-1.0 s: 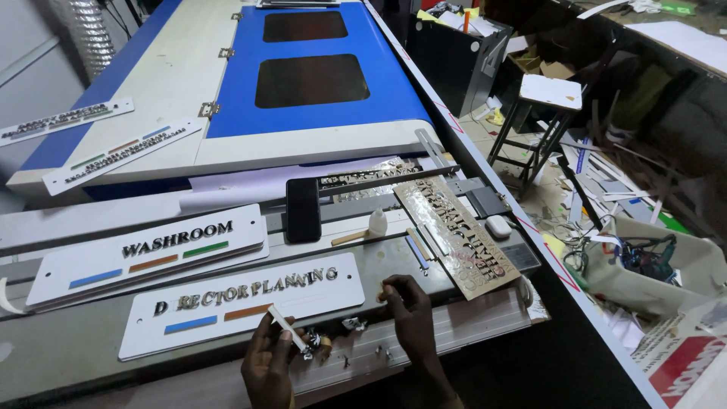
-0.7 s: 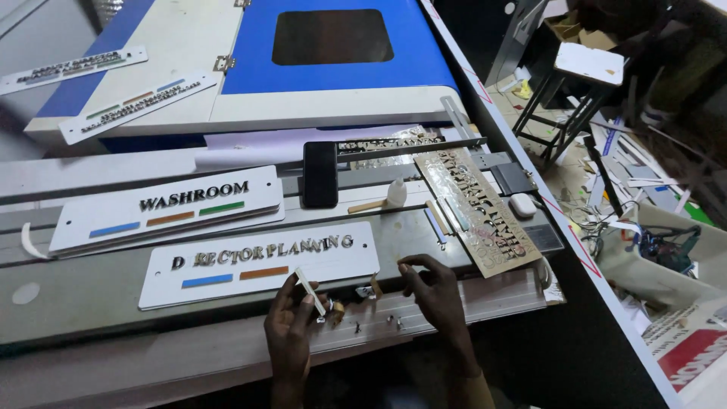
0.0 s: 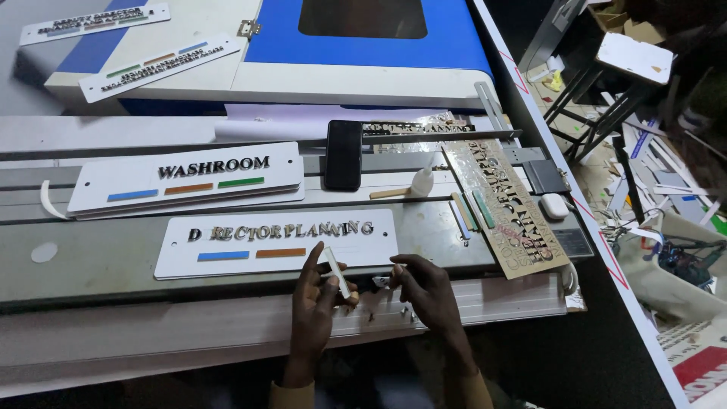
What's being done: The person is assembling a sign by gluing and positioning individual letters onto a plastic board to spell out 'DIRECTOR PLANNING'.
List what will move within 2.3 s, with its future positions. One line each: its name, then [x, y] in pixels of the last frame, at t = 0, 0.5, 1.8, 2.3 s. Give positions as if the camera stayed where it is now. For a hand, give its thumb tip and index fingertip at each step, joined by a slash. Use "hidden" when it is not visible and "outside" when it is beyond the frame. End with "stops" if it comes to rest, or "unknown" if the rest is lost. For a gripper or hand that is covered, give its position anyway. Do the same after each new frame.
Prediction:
thin white plastic strip: [336, 272] [340, 253] [295, 250] [294, 251]
small white glue bottle: [423, 182] [424, 181] [359, 251] [355, 250]
left hand: [334, 278]/[321, 245] [343, 264]/[347, 245] [293, 268]/[271, 248] [294, 270]/[280, 251]
right hand: [395, 267]/[389, 263] [417, 190]/[440, 162] [347, 254]/[360, 239] [345, 255]/[357, 246]

